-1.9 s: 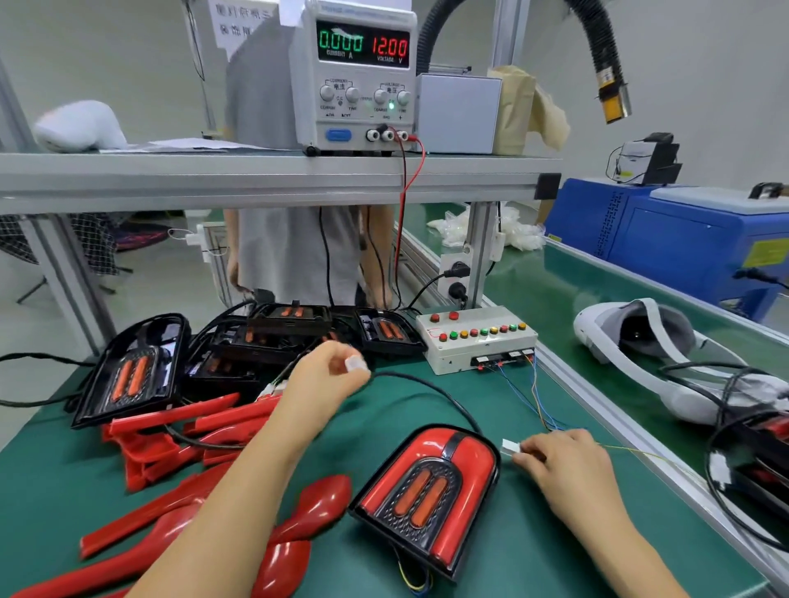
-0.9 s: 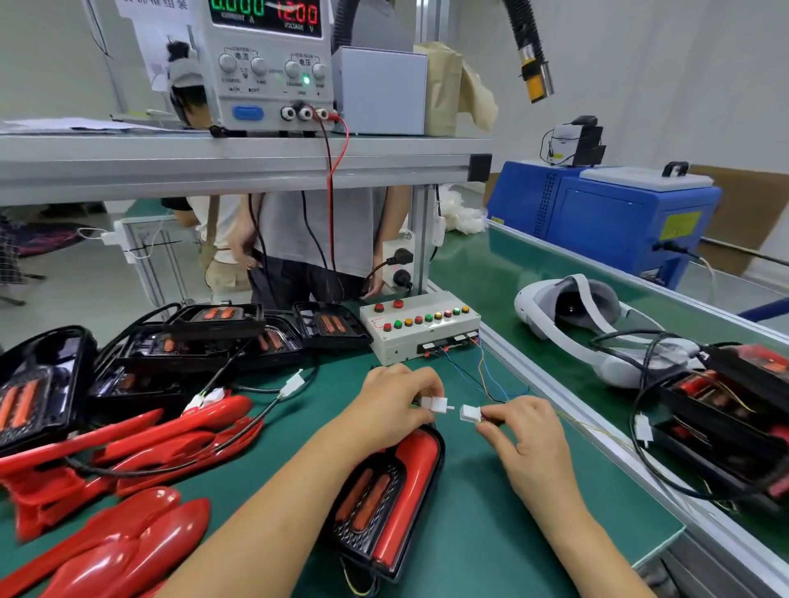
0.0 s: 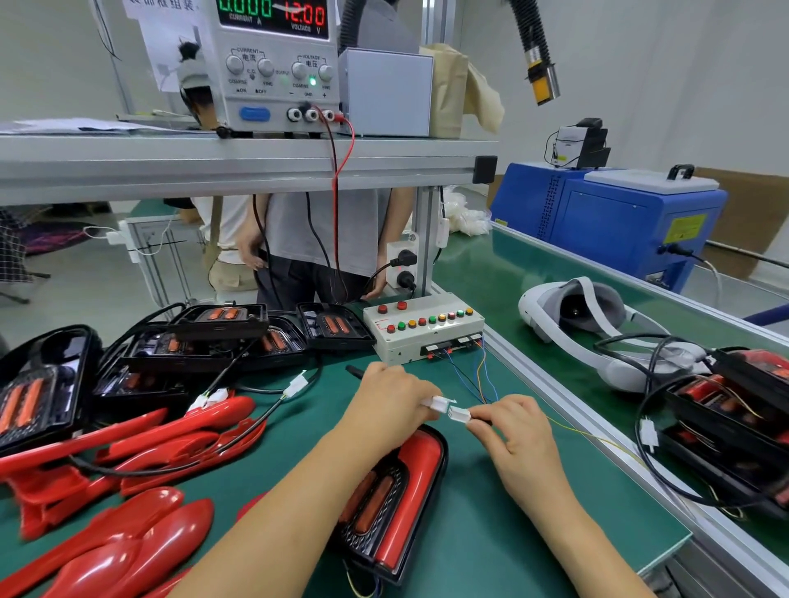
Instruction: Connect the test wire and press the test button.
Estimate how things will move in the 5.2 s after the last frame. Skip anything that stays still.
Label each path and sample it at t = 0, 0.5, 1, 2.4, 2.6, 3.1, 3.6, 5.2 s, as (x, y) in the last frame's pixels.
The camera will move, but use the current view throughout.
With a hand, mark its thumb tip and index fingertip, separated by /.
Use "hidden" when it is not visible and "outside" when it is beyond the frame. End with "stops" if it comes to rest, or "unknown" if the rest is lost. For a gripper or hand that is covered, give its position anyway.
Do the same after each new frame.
red and black tail light with cable: (390, 503) (391, 508) (392, 507) (397, 515) (398, 508) (372, 491) (422, 505) hidden
test wire with white connector: (460, 415) (456, 422) (460, 422) (477, 432) (475, 427) (485, 434) hidden (487, 448)
left hand: (439, 401)/(440, 394) (441, 409)/(428, 424) (450, 415)/(433, 418) (477, 425)/(466, 423) (466, 418)/(456, 409) (350, 436)/(332, 452) (393, 464)/(374, 486) unknown
right hand: (468, 421)/(467, 423) (463, 438)/(466, 431) (469, 439)/(475, 433) (477, 445)/(483, 445) (477, 440)/(482, 435) (503, 430)/(487, 419) (462, 431)/(453, 415) (417, 338)/(394, 324)

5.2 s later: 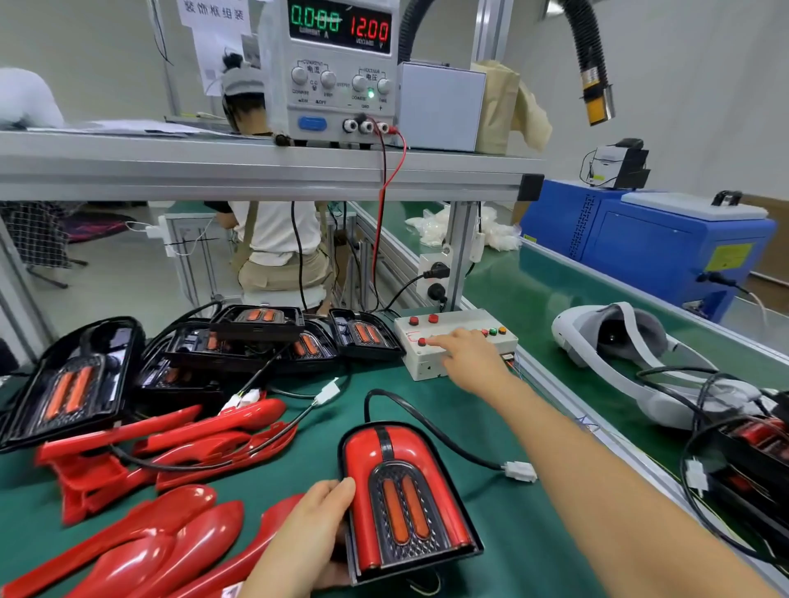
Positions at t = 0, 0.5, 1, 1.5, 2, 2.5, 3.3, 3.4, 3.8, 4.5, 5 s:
right hand: (449, 353)/(426, 337) (447, 352)/(423, 330) (443, 350)/(421, 329) (447, 352)/(423, 329) (482, 349)/(450, 326) (473, 349)/(439, 333) (521, 344)/(491, 320) (520, 344)/(495, 318) (521, 342)/(491, 318) (523, 341)/(496, 321) (520, 346)/(493, 326)

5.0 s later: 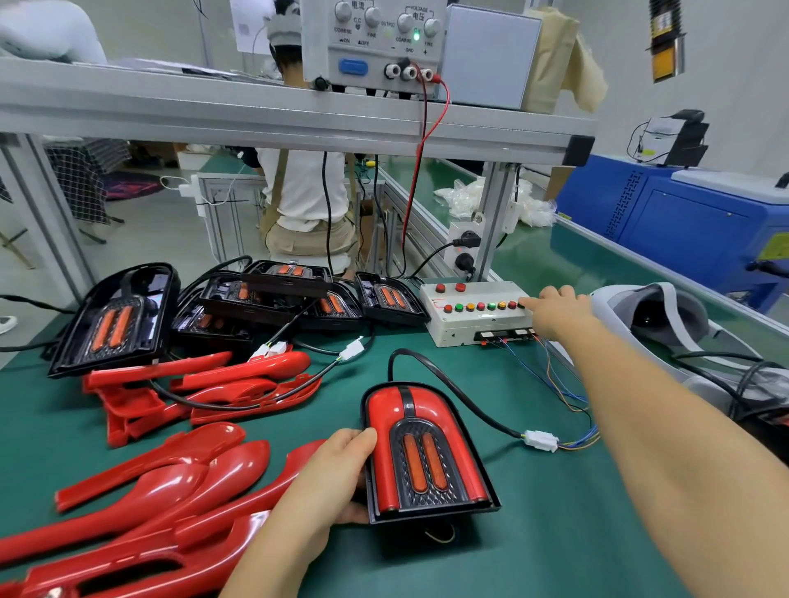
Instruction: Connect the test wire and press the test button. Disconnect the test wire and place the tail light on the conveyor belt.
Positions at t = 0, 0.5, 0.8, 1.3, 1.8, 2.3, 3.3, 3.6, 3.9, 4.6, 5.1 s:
red and black tail light with cable: (424, 455) (426, 454) (424, 453) (399, 438) (399, 438) (399, 438) (429, 463) (406, 454) (416, 442) (424, 403) (507, 366)
test wire with white connector: (547, 441) (547, 441) (547, 441) (546, 441) (534, 426) (530, 427) (634, 416) stops
left hand: (373, 427)/(385, 439) (374, 428)/(384, 441) (370, 426)/(382, 442) (505, 403)/(494, 378) (512, 413)/(498, 407) (516, 414)/(491, 410) (460, 377)/(438, 362) (394, 432)/(344, 411) (432, 407)/(381, 409) (418, 399)/(418, 393) (499, 361)/(501, 364)
right hand: (549, 321)/(522, 299) (546, 324)/(525, 295) (505, 334)/(503, 344) (527, 436)/(522, 421) (523, 427)/(522, 421) (532, 444)/(535, 441) (518, 429)/(501, 432) (475, 439)/(490, 463) (445, 436)/(448, 449) (460, 431)/(463, 413) (533, 396)/(526, 384)

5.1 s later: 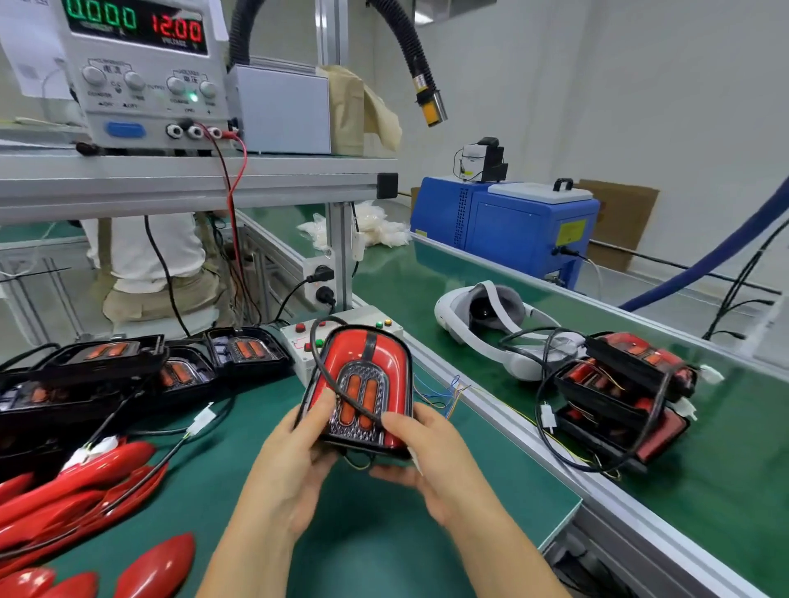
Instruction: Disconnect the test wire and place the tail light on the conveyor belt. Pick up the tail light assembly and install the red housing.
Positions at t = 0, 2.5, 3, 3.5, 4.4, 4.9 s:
red and black tail light with cable: (361, 392) (549, 336) (552, 333) (540, 341) (479, 359) (479, 359)
left hand: (334, 395)/(347, 394) (524, 331)/(518, 331) (547, 367)/(533, 339) (528, 361)/(524, 342) (176, 463)/(194, 448) (134, 481)/(155, 467)

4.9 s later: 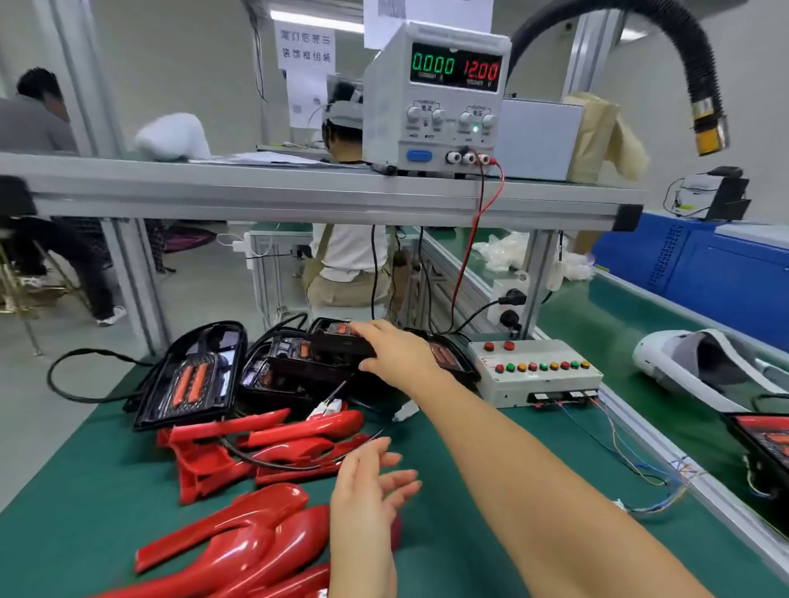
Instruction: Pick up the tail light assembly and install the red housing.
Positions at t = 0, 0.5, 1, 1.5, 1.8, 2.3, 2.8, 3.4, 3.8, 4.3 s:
black tail light assembly with cable: (341, 335) (384, 328) (488, 419) (517, 438) (505, 458) (501, 487) (516, 543) (528, 544) (505, 546) (509, 555)
curved red housing piece: (314, 469) (314, 469) (314, 469) (314, 469) (314, 469) (314, 469) (314, 469) (314, 469) (314, 469) (263, 513)
left hand: (370, 446)/(387, 440) (356, 442)/(367, 435) (309, 425)/(290, 409) (284, 417)/(287, 411) (279, 404)/(280, 398) (298, 402)/(289, 413) (362, 341)/(370, 349) (373, 339)/(390, 334) (339, 380)/(379, 351) (343, 512)/(358, 478)
right hand: (362, 358)/(351, 318) (405, 358)/(407, 322) (513, 477)/(513, 430) (536, 501)/(534, 450) (533, 532)/(527, 468) (537, 563)/(526, 497) (549, 581)/(526, 550) (541, 510)/(541, 479) (500, 505)/(497, 497) (526, 520)/(524, 500)

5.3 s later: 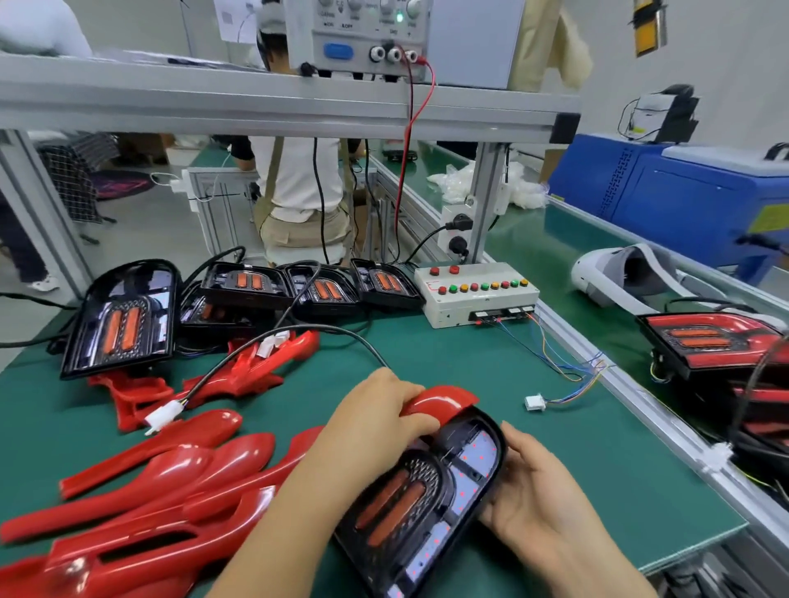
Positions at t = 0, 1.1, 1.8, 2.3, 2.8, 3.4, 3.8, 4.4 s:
black tail light assembly with cable: (419, 499) (417, 506) (417, 501) (419, 495) (409, 479) (402, 465) stops
curved red housing piece: (425, 407) (433, 442) (422, 437) (425, 437) (413, 420) (402, 413) (403, 409) (396, 417)
left hand: (438, 412)/(431, 405) (445, 439)/(462, 404) (415, 412)/(431, 392) (420, 406)/(431, 398) (417, 387)/(425, 386) (381, 359)/(378, 393) (367, 364)/(378, 350) (266, 547)/(231, 497)
right hand: (495, 421)/(455, 425) (469, 437)/(446, 428) (466, 435)/(447, 427) (473, 428)/(441, 431) (463, 417)/(434, 420) (458, 431)/(432, 432) (463, 429)/(431, 427) (471, 419)/(431, 428)

